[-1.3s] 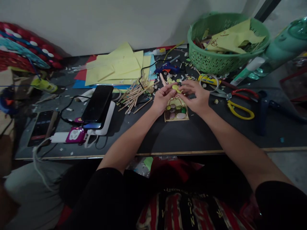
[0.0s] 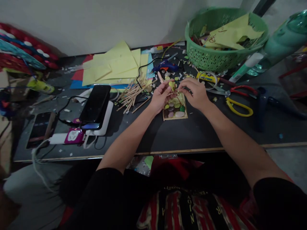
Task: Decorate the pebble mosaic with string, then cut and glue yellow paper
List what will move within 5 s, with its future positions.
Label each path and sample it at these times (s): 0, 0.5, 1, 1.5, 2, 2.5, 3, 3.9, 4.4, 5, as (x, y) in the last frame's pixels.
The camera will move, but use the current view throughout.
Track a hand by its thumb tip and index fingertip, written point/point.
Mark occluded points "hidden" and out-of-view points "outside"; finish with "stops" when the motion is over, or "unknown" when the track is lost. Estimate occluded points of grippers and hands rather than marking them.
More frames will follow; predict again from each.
yellow pebble: (172, 85) (174, 87) (174, 86) (175, 87) (176, 87) (177, 89) (174, 86) (179, 89) stops
left hand: (173, 86)/(174, 82) (175, 89)/(177, 84) (175, 88)/(177, 84) (176, 89)/(178, 85) (175, 89)/(178, 85) (177, 93)/(180, 88) (176, 91)/(173, 84) (177, 91)/(176, 86) (178, 93)/(175, 86) (177, 92)/(173, 90)
right hand: (180, 90)/(179, 91) (180, 90)/(178, 91) (179, 90)/(178, 91) (179, 91)/(177, 90) (178, 90)/(181, 72) (176, 91)/(175, 86) (177, 88)/(177, 91) (176, 94)/(173, 86) (176, 96)/(174, 90) (176, 95)/(173, 88)

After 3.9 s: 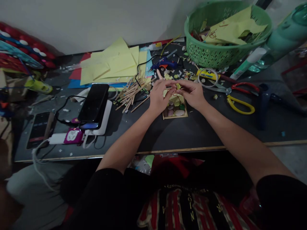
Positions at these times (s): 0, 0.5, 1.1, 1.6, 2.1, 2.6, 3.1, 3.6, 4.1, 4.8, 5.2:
left hand: (176, 89)/(175, 84) (177, 91)/(174, 84) (176, 90)/(172, 88) (176, 90)/(171, 89) (176, 90)/(169, 93) (176, 90)/(169, 96) (175, 90)/(171, 89) (176, 92)/(171, 87) (175, 91)/(170, 82) (173, 93)/(172, 88) (172, 92)/(169, 90)
right hand: (176, 92)/(172, 83) (175, 94)/(173, 88) (175, 93)/(173, 86) (174, 92)/(173, 85) (175, 92)/(172, 85) (175, 93)/(173, 86) (175, 92)/(173, 84) (175, 93)/(172, 86) (175, 92)/(172, 85) (173, 94)/(171, 90) (174, 94)/(170, 85)

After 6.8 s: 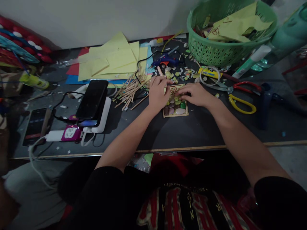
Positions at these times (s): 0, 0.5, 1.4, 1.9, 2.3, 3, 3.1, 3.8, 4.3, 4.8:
thin white tape roll: (210, 76) (210, 76) (204, 70) (202, 67) (184, 76) (185, 79) (185, 79) (207, 73) (211, 75) (211, 75)
left hand: (170, 85)/(171, 84) (172, 93)/(174, 98) (172, 94)/(178, 98) (169, 90)/(170, 96) (180, 91)/(177, 76) (179, 88)/(177, 86) (179, 88)/(176, 88) (169, 78)/(174, 85) (170, 80)/(179, 85) (147, 81)/(143, 80)
right hand: (180, 98)/(174, 97) (181, 97)/(176, 101) (191, 82)/(187, 82) (199, 75)/(199, 78) (180, 86)/(179, 86) (181, 85)/(178, 86) (181, 87)/(179, 90) (195, 79)/(200, 70) (181, 81)/(182, 84) (193, 76)/(201, 64)

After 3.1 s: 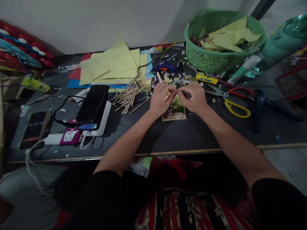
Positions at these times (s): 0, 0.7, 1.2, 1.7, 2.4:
thin white tape roll: (183, 85) (204, 79) (207, 81) stops
left hand: (177, 92)/(175, 93) (168, 84)/(173, 90) (169, 85)/(178, 90) (147, 86)/(143, 85) (156, 88)/(154, 88)
right hand: (179, 92)/(177, 94) (192, 84)/(197, 76) (179, 86)/(181, 89) (190, 82)/(198, 70) (187, 86)/(187, 74)

